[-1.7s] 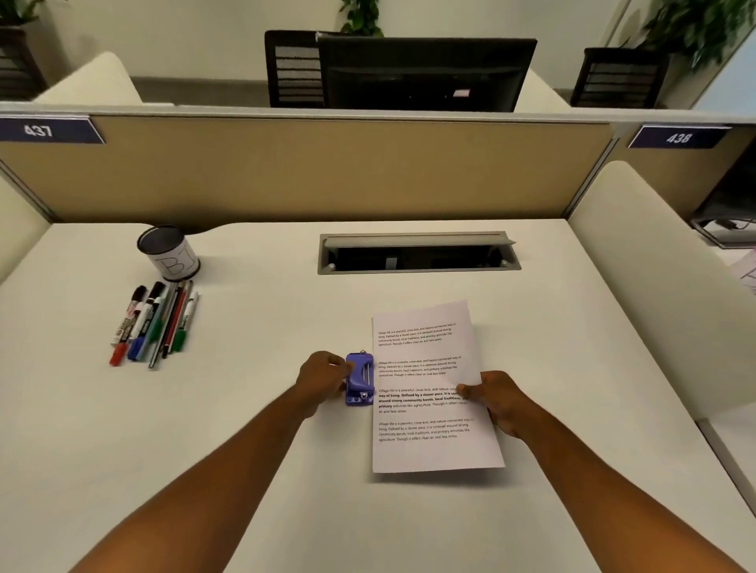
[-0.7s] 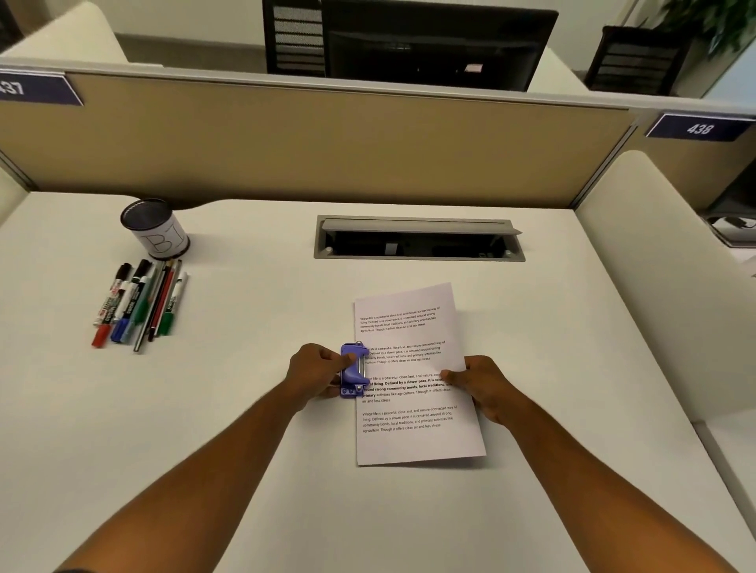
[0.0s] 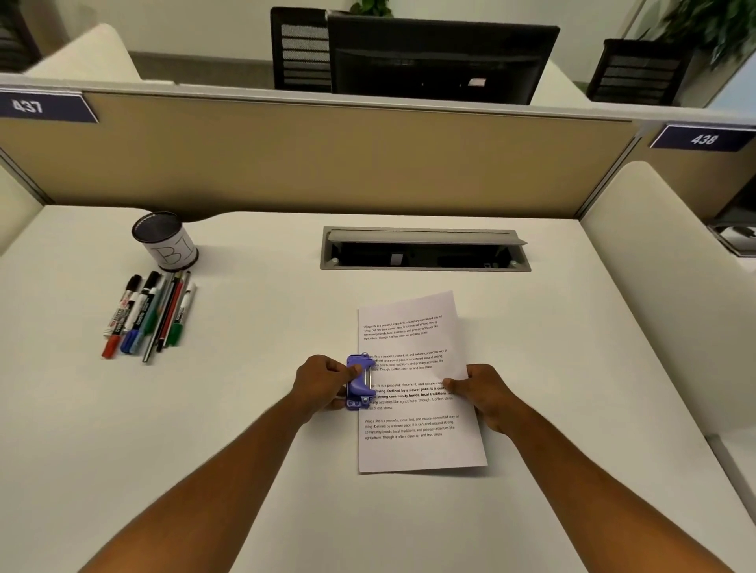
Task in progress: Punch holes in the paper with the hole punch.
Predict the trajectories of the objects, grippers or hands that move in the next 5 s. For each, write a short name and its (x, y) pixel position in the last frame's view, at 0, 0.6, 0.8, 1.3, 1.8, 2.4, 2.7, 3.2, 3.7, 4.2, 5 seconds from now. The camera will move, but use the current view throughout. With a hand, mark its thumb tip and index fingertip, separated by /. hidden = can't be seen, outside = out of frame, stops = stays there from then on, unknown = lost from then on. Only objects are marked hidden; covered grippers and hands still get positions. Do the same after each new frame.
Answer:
printed paper sheets: (416, 384) (416, 384) (416, 383) (415, 384) (416, 383) (415, 384) (416, 386) (444, 385) (450, 361) (479, 315) (472, 338)
purple hole punch: (360, 382) (360, 380) (360, 380) (360, 378) (361, 375) (359, 380) (358, 386) (362, 390) (380, 411) (415, 453) (415, 453)
left hand: (363, 366)/(349, 379) (366, 372)/(346, 381) (366, 372)/(348, 380) (360, 373)/(343, 384) (358, 374)/(340, 388) (358, 374)/(343, 388) (362, 372)/(345, 385) (362, 368)/(343, 367) (404, 342)/(395, 329) (416, 324)/(423, 309) (416, 339)/(419, 325)
right hand: (442, 383)/(441, 379) (441, 382)/(441, 378) (440, 382)/(441, 377) (440, 381)/(440, 377) (441, 382)/(441, 378) (441, 381)/(441, 377) (440, 382)/(440, 379) (470, 387)/(469, 381) (480, 367)/(477, 358) (512, 339)/(512, 331) (499, 348)/(509, 338)

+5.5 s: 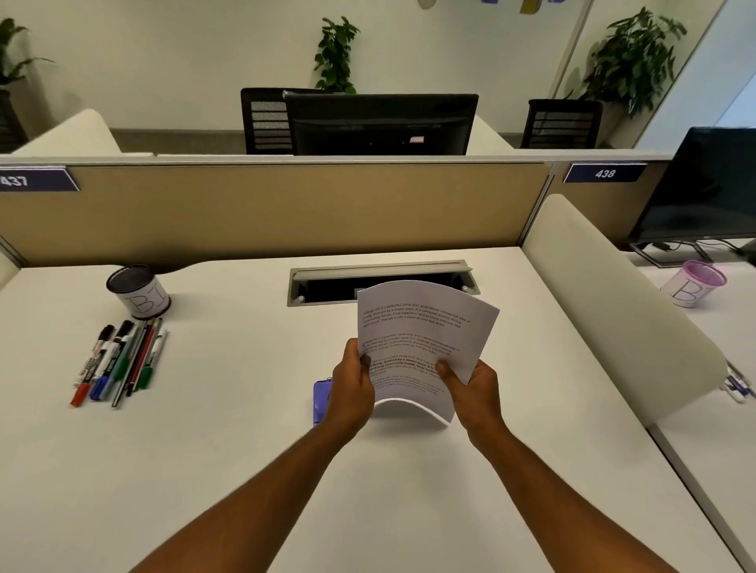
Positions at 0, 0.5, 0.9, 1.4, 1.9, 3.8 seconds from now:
printed paper sheets: (418, 347) (431, 323) (421, 326) (402, 356) (402, 339) (406, 368)
left hand: (368, 359)/(372, 350) (353, 357)/(324, 351) (346, 352)/(344, 340) (326, 349)/(327, 338) (355, 365)/(351, 354) (355, 346)/(355, 342)
right hand: (438, 359)/(444, 351) (443, 347)/(449, 333) (430, 353)/(437, 335) (474, 344)/(471, 337) (449, 372)/(456, 373) (434, 381)/(440, 363)

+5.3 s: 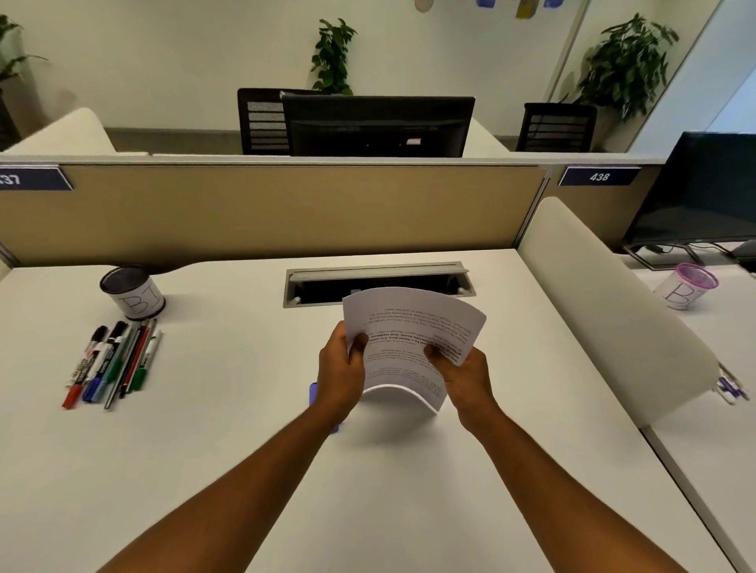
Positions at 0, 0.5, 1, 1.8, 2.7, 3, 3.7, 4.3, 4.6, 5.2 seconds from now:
printed paper sheets: (409, 341) (432, 326) (428, 334) (412, 332) (428, 363) (432, 345) (398, 336) (427, 351) (429, 345) (476, 368)
left hand: (362, 334)/(363, 322) (362, 349)/(327, 332) (359, 358)/(351, 346) (350, 347)/(347, 337) (341, 360)/(313, 339) (367, 354)/(359, 350) (348, 342)/(358, 336) (363, 368)/(374, 357) (372, 359)/(376, 356) (431, 375)/(429, 373)
right hand: (426, 345)/(433, 335) (441, 343)/(449, 329) (440, 355)/(446, 337) (461, 357)/(468, 351) (463, 368)/(465, 362) (452, 376)/(458, 364) (461, 363)/(460, 351) (449, 370)/(451, 360) (460, 362)/(462, 356) (519, 372)/(517, 366)

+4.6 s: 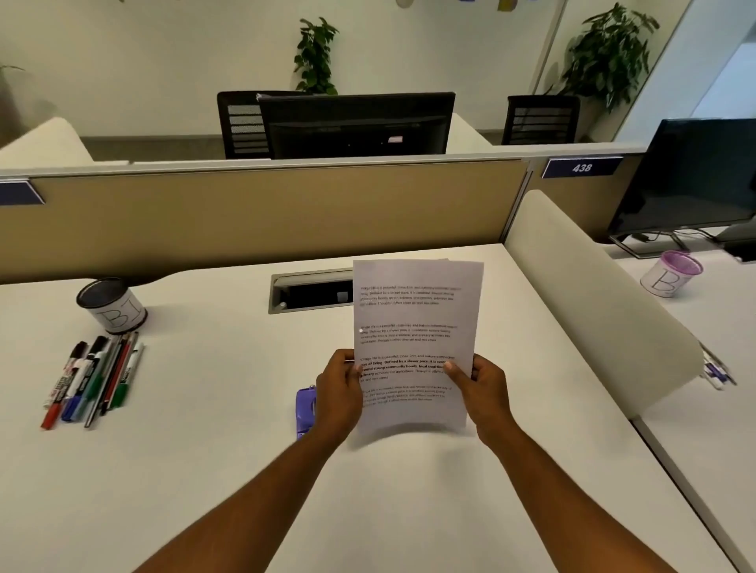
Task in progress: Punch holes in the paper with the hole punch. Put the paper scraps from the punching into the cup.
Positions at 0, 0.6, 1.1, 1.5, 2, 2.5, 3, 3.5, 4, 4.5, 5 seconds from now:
printed paper sheets: (415, 346) (464, 366) (472, 366) (467, 357) (464, 354) (460, 356) (462, 349) stops
purple hole punch: (306, 411) (306, 411) (306, 411) (306, 411) (306, 411) (306, 411) (306, 411) (306, 411) (307, 413) (305, 415) (346, 394)
left hand: (356, 363)/(361, 359) (418, 377)/(416, 374) (430, 371)/(425, 368) (430, 359)/(428, 356) (424, 351)/(426, 354) (411, 358)/(411, 367) (339, 371)/(330, 360) (251, 429)/(231, 403) (218, 441)/(215, 406) stops
right hand: (446, 362)/(448, 356) (507, 368)/(504, 362) (509, 362)/(515, 354) (506, 348)/(508, 344) (505, 343)/(504, 346) (493, 348)/(505, 344) (454, 375)/(469, 361) (362, 409)/(377, 390) (291, 417)/(326, 397) (290, 417)/(316, 411) (336, 391)/(352, 393)

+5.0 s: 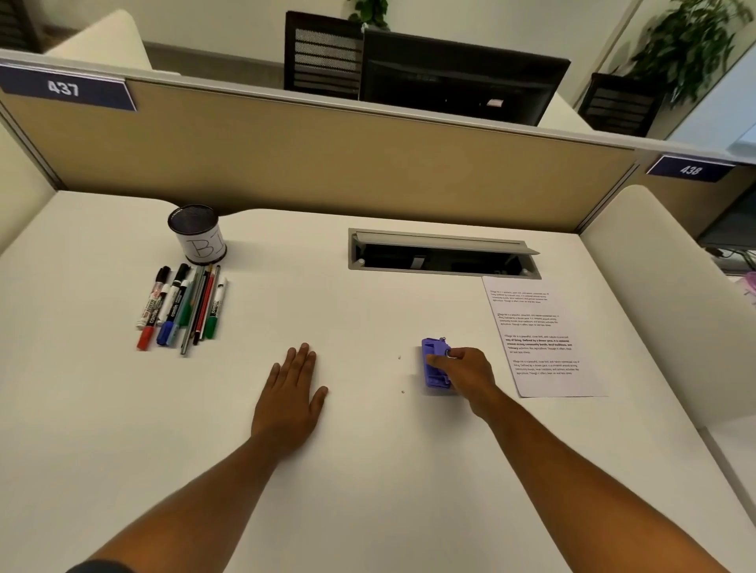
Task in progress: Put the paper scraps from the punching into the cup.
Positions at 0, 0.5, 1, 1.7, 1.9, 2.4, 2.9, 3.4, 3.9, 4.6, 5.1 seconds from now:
purple hole punch: (436, 363) (448, 370) (447, 368) (472, 358) stops
right hand: (427, 358)/(440, 363) (440, 359)/(459, 361) (434, 363)/(460, 365) (463, 348)/(479, 360) (458, 347)/(478, 365) (416, 367)/(411, 354) (418, 389)/(399, 369) (422, 391)/(410, 368) (404, 396)/(406, 389) (408, 389)/(407, 392) (426, 384)/(421, 386)

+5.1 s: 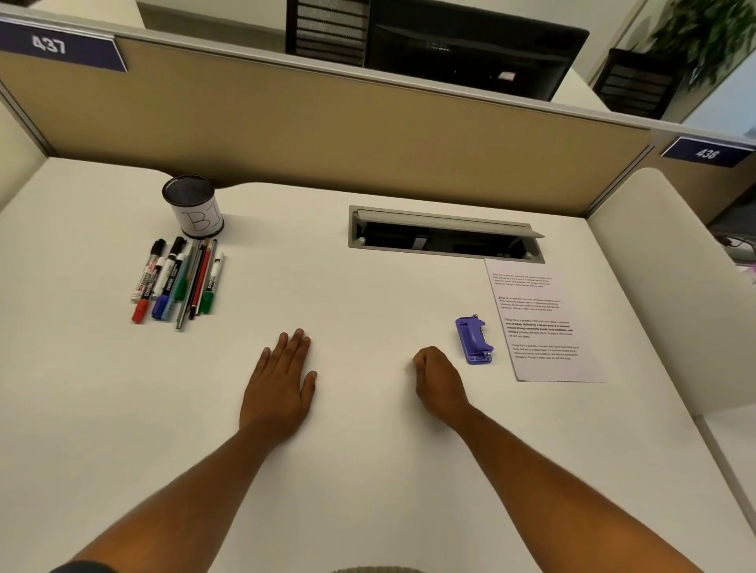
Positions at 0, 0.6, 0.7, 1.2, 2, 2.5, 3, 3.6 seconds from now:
tiny paper scraps: hidden hidden hidden (350, 331) (244, 231) (192, 183) hidden hidden
left hand: (309, 373)/(303, 339) (306, 375)/(301, 339) (300, 375)/(294, 338) (269, 355)/(256, 318) (267, 319)/(259, 285) (267, 318)/(259, 285) (267, 319)/(258, 287) (272, 326)/(260, 290)
right hand: (423, 365)/(419, 366) (414, 377)/(415, 379) (404, 373)/(408, 374) (352, 330)/(349, 328) (250, 233)/(238, 224) (193, 181)/(192, 178) (196, 181)/(187, 180) (282, 264)/(283, 263)

